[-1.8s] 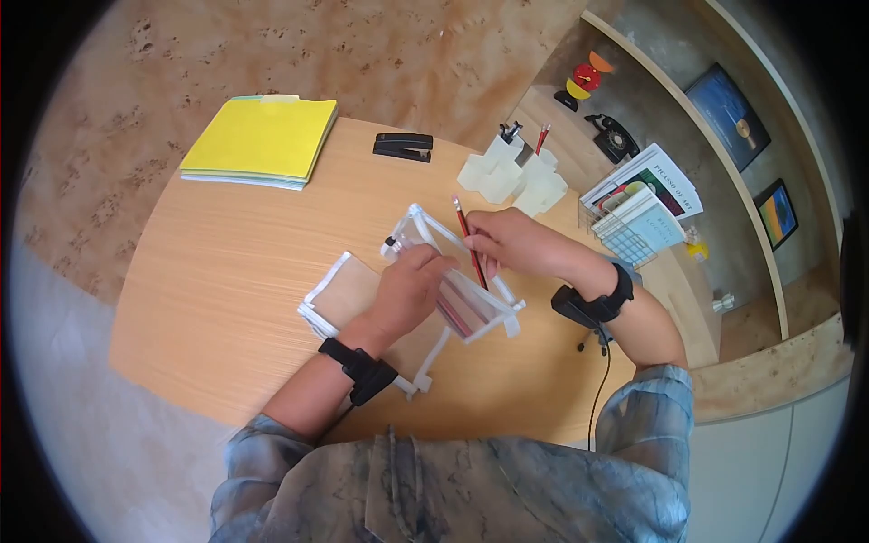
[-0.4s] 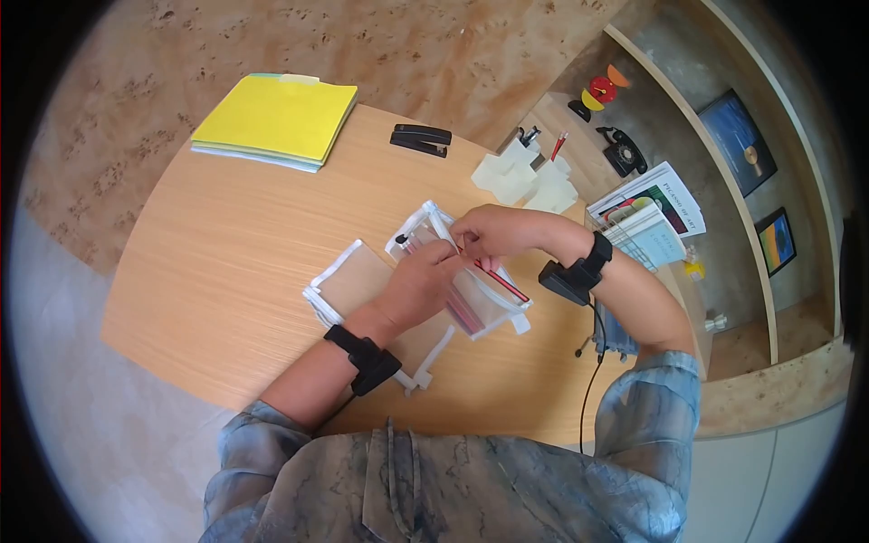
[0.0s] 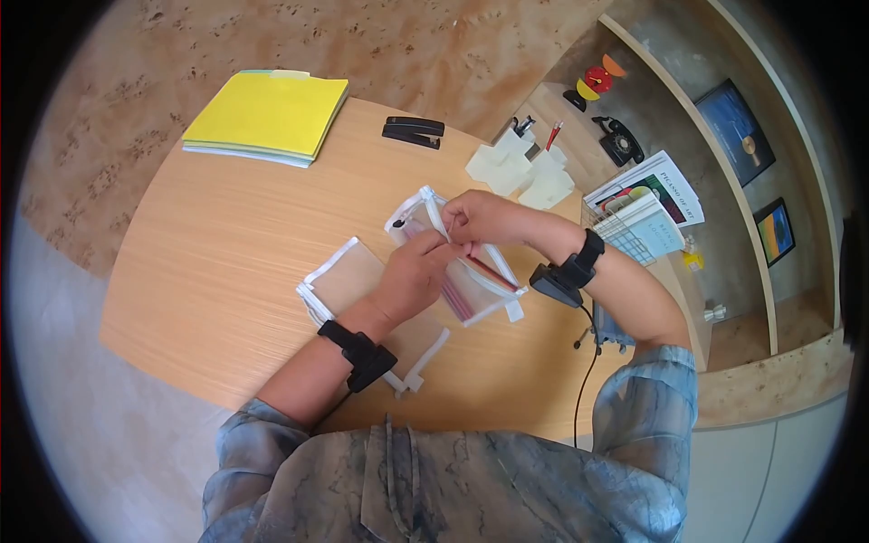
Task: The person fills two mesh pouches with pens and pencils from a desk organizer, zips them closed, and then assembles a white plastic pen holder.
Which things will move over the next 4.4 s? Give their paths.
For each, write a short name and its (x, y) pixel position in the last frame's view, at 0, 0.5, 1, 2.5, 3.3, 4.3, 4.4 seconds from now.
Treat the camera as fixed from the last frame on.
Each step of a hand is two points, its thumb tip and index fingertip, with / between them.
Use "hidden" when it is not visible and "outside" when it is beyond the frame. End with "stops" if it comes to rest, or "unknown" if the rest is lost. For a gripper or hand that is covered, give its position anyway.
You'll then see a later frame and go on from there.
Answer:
white mesh zipper pouch: (456, 258) (453, 255) (465, 243) (459, 245) (457, 250) (442, 241) (441, 240)
red pencil: (550, 140) (550, 140) (550, 140) (550, 140) (550, 140) (505, 216) (504, 246)
left hand: (443, 264)/(463, 256) (435, 255)/(455, 247) (450, 270)/(459, 259) (453, 292)/(481, 282) (457, 280)/(475, 279) (446, 271)/(465, 262) (445, 272)/(464, 263)
right hand: (454, 241)/(450, 243) (482, 225)/(491, 219) (494, 221)/(503, 222) (499, 232)/(514, 228) (552, 154)/(556, 161) (498, 209)/(481, 195) (493, 238)/(475, 227)

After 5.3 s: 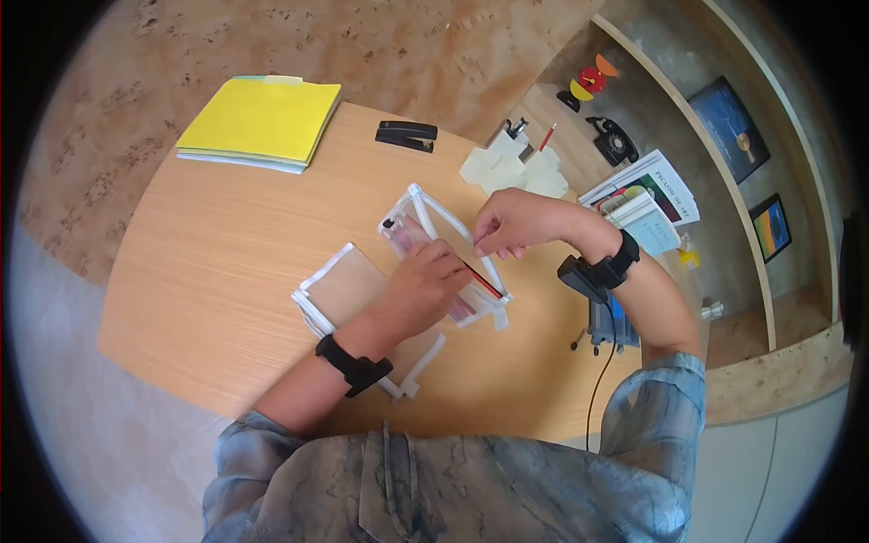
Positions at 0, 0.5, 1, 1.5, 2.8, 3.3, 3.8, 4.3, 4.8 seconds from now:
white mesh zipper pouch: (444, 257) (444, 258) (445, 254) (445, 256) (441, 262) (448, 252) (453, 262) (469, 269) (481, 265)
red pencil: (546, 138) (546, 138) (546, 138) (572, 124) (471, 271) hidden hidden hidden hidden
left hand: (451, 287)/(468, 276) (449, 286)/(467, 278) (446, 287)/(464, 280) (448, 288)/(466, 280) (453, 292)/(466, 285) (456, 287)/(477, 277) (459, 296)/(475, 287) (460, 278)/(474, 272) (457, 268)/(467, 262)
right hand: (484, 249)/(492, 252) (466, 253)/(473, 260) (551, 143)/(555, 152) (588, 105)/(588, 109) (477, 259)/(473, 249) (482, 247)/(500, 247) (492, 258)/(505, 261) (504, 269)/(513, 265) (513, 263)/(521, 264)

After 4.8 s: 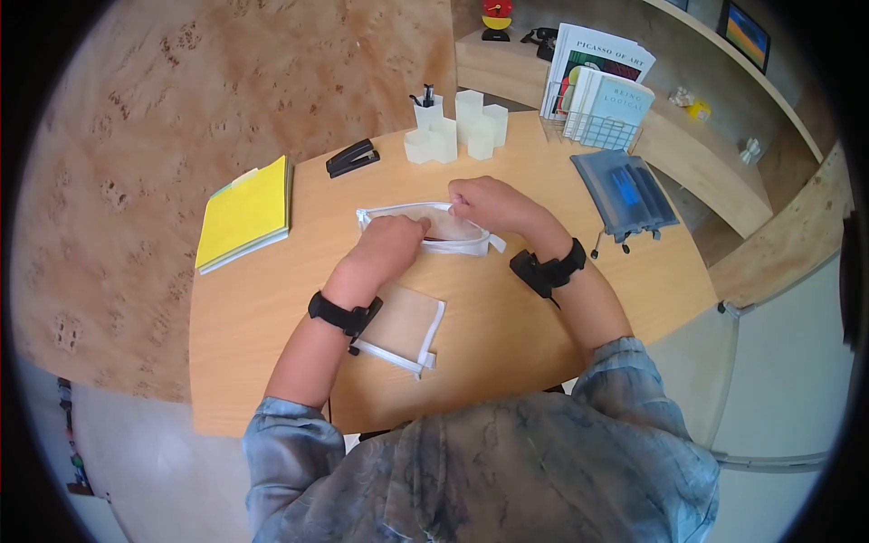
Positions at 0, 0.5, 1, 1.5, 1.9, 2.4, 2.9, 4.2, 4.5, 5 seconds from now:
white mesh zipper pouch: (428, 228) (446, 234) (434, 218) (444, 238) (436, 179) (418, 153) (405, 153) (484, 216) (488, 218) (434, 212)
left hand: (408, 242)/(418, 232) (372, 202)/(377, 182) (379, 218)/(377, 203) (388, 235)/(386, 231) (343, 182)/(344, 181) (323, 182)/(325, 183) (311, 180)/(317, 183) (412, 245)/(417, 235) (408, 234)/(410, 223) (380, 226)/(382, 226)
right hand: (454, 210)/(465, 207) (475, 218)/(468, 204) (480, 191)/(473, 183) (490, 215)/(486, 201) (484, 165)/(484, 157) (481, 142)/(467, 150) (476, 154)/(460, 150) (413, 231)/(415, 220) (418, 211)/(419, 205) (495, 160)/(499, 158)

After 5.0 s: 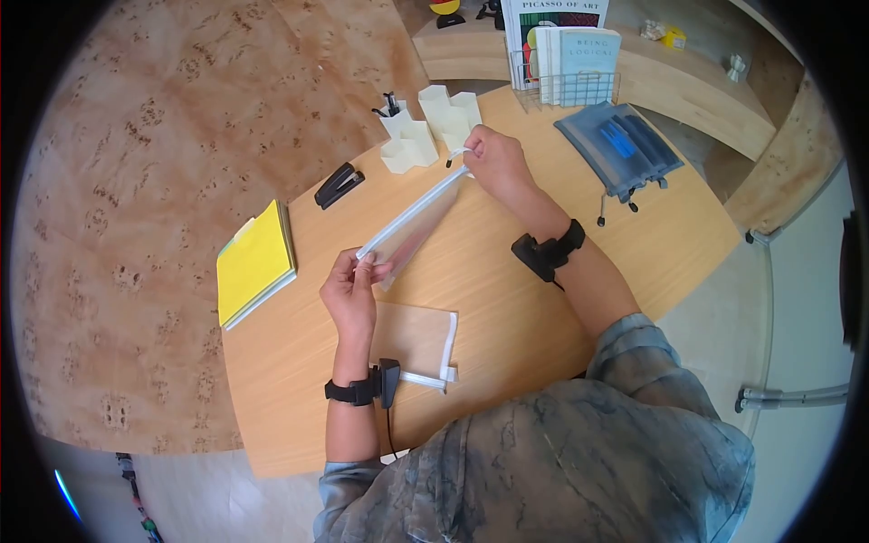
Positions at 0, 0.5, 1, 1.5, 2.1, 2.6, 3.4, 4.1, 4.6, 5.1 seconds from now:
white mesh zipper pouch: (414, 228) (419, 221) (386, 234) (380, 274) (468, 197) (583, 164) (591, 156) stops
left hand: (367, 254)/(371, 253) (363, 246)/(368, 246) (293, 245)/(298, 241) (267, 260)/(278, 231) (471, 248)/(479, 249) (535, 250)/(542, 249) (443, 273)/(456, 265) (362, 275)/(367, 269) (367, 275)/(371, 272) (372, 276)/(377, 271)
right hand: (468, 153)/(472, 150) (477, 143)/(480, 141) (528, 193)/(501, 174) (430, 258)/(396, 233) (489, 201)/(493, 175) (594, 173)/(601, 137) (543, 177)/(548, 165) (393, 107)/(398, 103) (381, 117)/(385, 110) (366, 87)/(371, 79)

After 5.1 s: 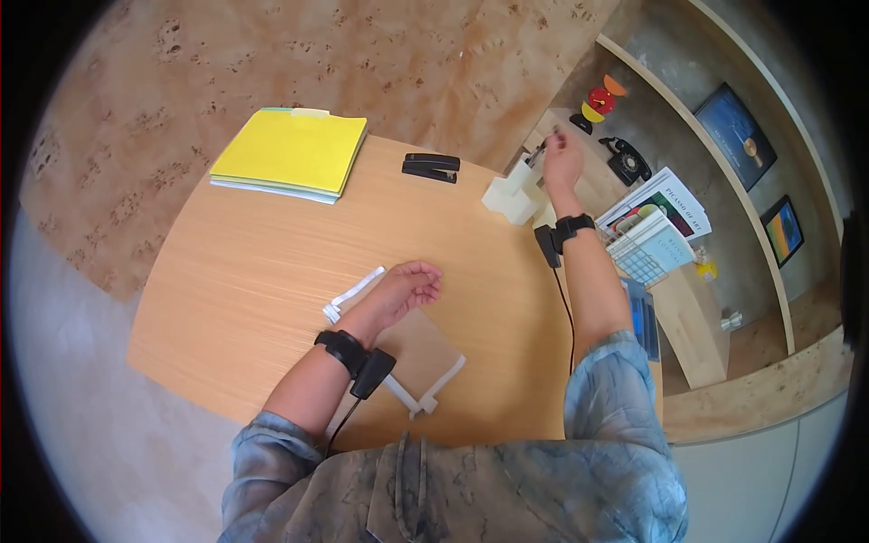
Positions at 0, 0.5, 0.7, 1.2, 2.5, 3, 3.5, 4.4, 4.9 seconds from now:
white mesh zipper pouch: (406, 346) (406, 346) (399, 343) (418, 351) (511, 268) (521, 299) (498, 297) (495, 313) (491, 291)
black-capped pen: (539, 148) (455, 284) (444, 299) (458, 326) (542, 257) (529, 259) (526, 273) (534, 284) hidden
left hand: (431, 276)/(440, 276) (364, 229)/(373, 237) (345, 287)/(326, 281) (373, 298)/(364, 298) (506, 269)/(498, 265) (519, 289)/(518, 278) (463, 256)/(460, 218) (482, 246)/(481, 240) (465, 231)/(464, 227)
right hand: (549, 136)/(555, 135) (451, 288)/(449, 283) (436, 303)/(436, 297) (404, 361)/(414, 329) (532, 260)/(525, 264) (516, 262)/(515, 273) (511, 284)/(512, 289) (530, 251)/(520, 259) (558, 185)/(553, 184)

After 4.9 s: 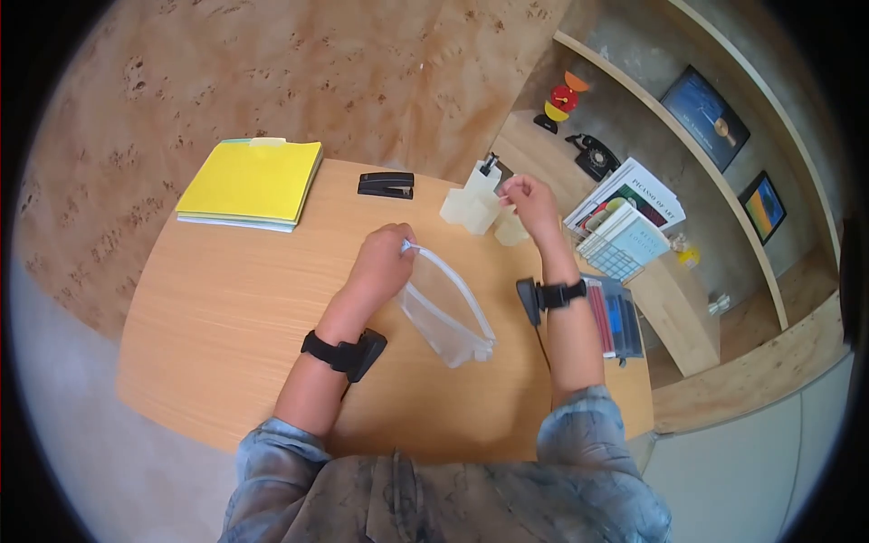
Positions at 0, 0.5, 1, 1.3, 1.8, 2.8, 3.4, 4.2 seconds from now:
white mesh zipper pouch: (445, 307) (440, 307) (439, 307) (439, 307) (439, 306) (443, 318) (450, 350) (494, 402)
black-capped pen: (487, 164) (490, 163) (474, 214) (439, 299) hidden hidden hidden hidden
left hand: (412, 249)/(411, 246) (412, 250)/(409, 246) (408, 248)/(407, 245) (407, 249)/(405, 245) (407, 251)/(406, 248) (411, 258)/(408, 255) (401, 296)/(409, 286) (459, 326)/(463, 321)
right hand: (511, 190)/(505, 190) (496, 163)/(498, 159) (503, 163)/(499, 155) (453, 243)/(449, 242) (494, 158)/(498, 152) (446, 292)/(442, 260) (461, 330)/(450, 314) (496, 356)/(495, 337)

